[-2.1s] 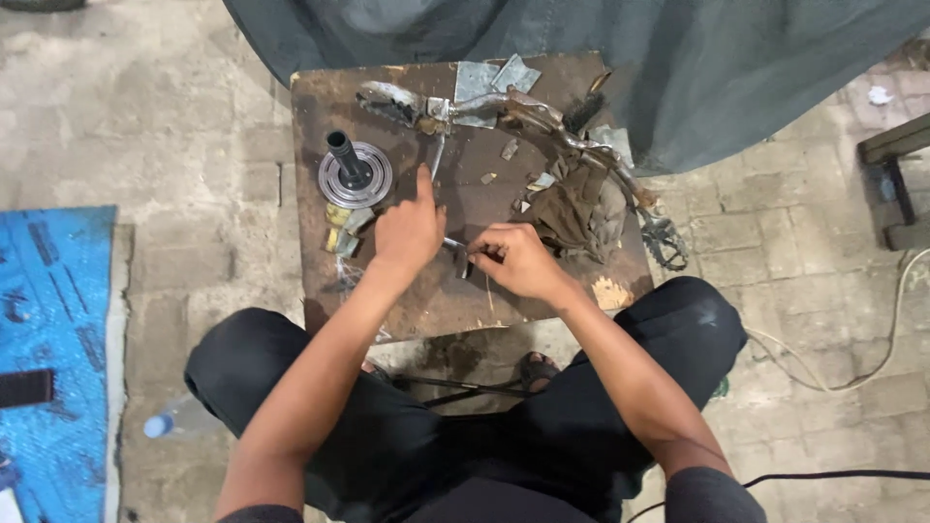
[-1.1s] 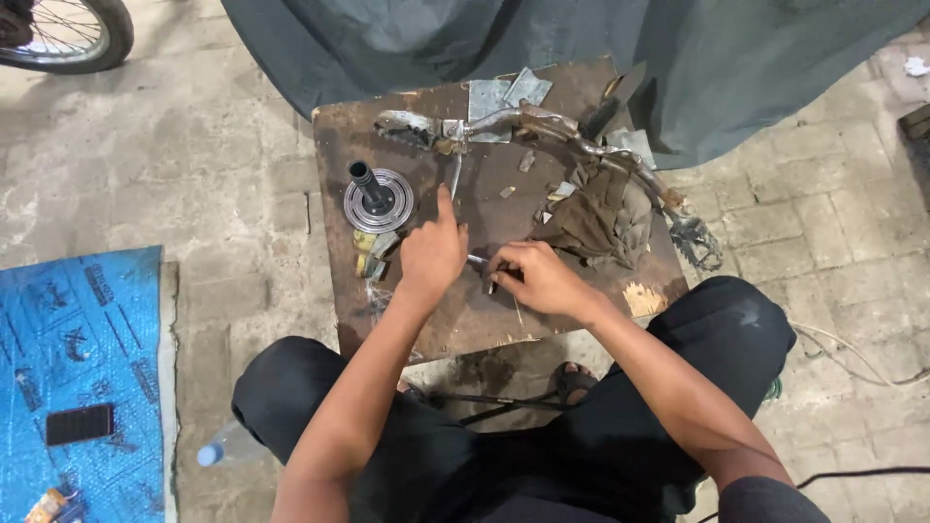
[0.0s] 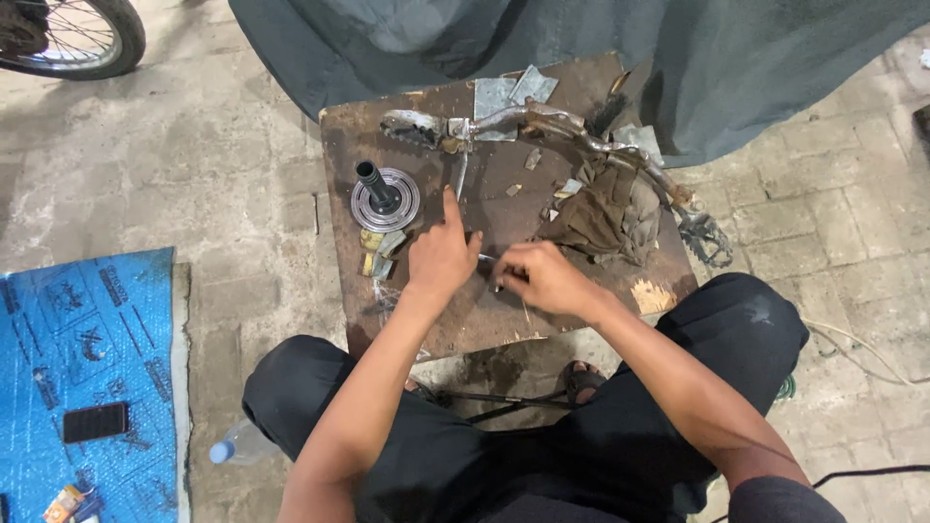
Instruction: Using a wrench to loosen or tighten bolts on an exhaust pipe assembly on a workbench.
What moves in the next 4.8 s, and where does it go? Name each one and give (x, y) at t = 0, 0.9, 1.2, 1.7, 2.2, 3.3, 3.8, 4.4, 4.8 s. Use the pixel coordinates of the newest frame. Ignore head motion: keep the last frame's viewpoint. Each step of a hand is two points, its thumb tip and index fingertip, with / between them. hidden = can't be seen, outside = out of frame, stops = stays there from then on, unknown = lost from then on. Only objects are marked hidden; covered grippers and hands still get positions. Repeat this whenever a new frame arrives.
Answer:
small worn dark sandpaper scrap: (496, 275) (500, 268) (498, 269) (497, 268) (494, 261) (488, 252) (525, 222) (509, 262) (508, 262)
left hand: (479, 238)/(449, 193) (492, 268)/(445, 199) (490, 266)/(445, 200) (475, 253)/(448, 198) (458, 242)/(452, 202) (458, 242)/(449, 199) (471, 249)/(450, 196) stops
right hand: (499, 284)/(496, 282) (505, 269)/(503, 265) (504, 271)/(502, 268) (501, 276)/(503, 272) (498, 265)/(496, 259) (492, 253)/(494, 250) (524, 225)/(528, 220) (514, 267)/(512, 263) (512, 270)/(511, 261)

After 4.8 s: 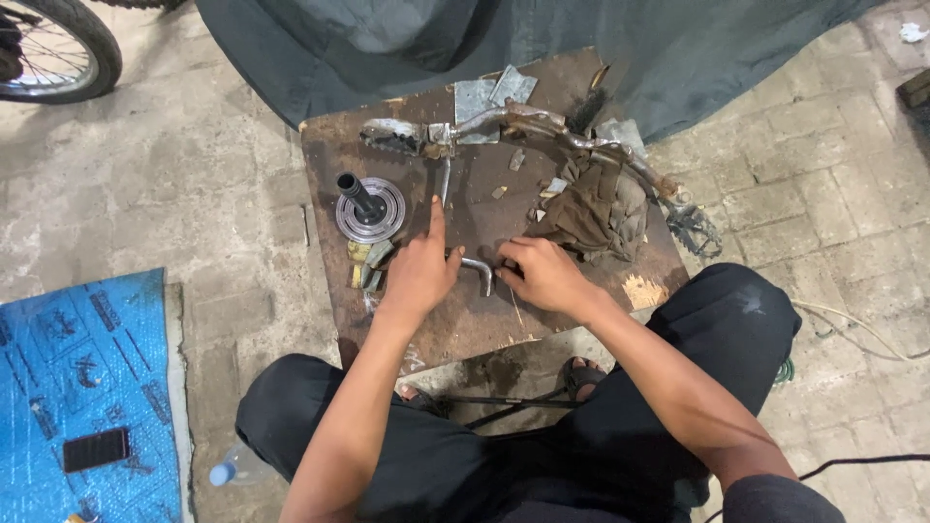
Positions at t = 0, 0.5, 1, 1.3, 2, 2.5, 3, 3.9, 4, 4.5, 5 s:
folded grey and yellow sandpaper piece: (554, 187) (554, 191) (555, 193) (541, 219) (499, 246) stops
small brown sandpaper piece: hidden hidden hidden hidden (517, 223) (487, 250) (486, 272) (489, 275) (489, 284) (489, 281) (490, 272)
left hand: (462, 254)/(438, 201) (462, 255)/(436, 201) (461, 258)/(436, 205) (461, 256)/(436, 204) (461, 245)/(436, 200) (483, 241)/(491, 244) (452, 242)/(428, 226) (445, 244)/(433, 232) stops
right hand: (503, 273)/(502, 264) (526, 209)/(531, 206) (543, 199)/(548, 190) (544, 204)/(546, 199) (520, 227)/(523, 232) (488, 261)/(494, 259) (498, 274)/(506, 278) (497, 276)/(500, 282) (494, 285)/(495, 291) (496, 283)/(499, 291) (498, 272)/(504, 279)

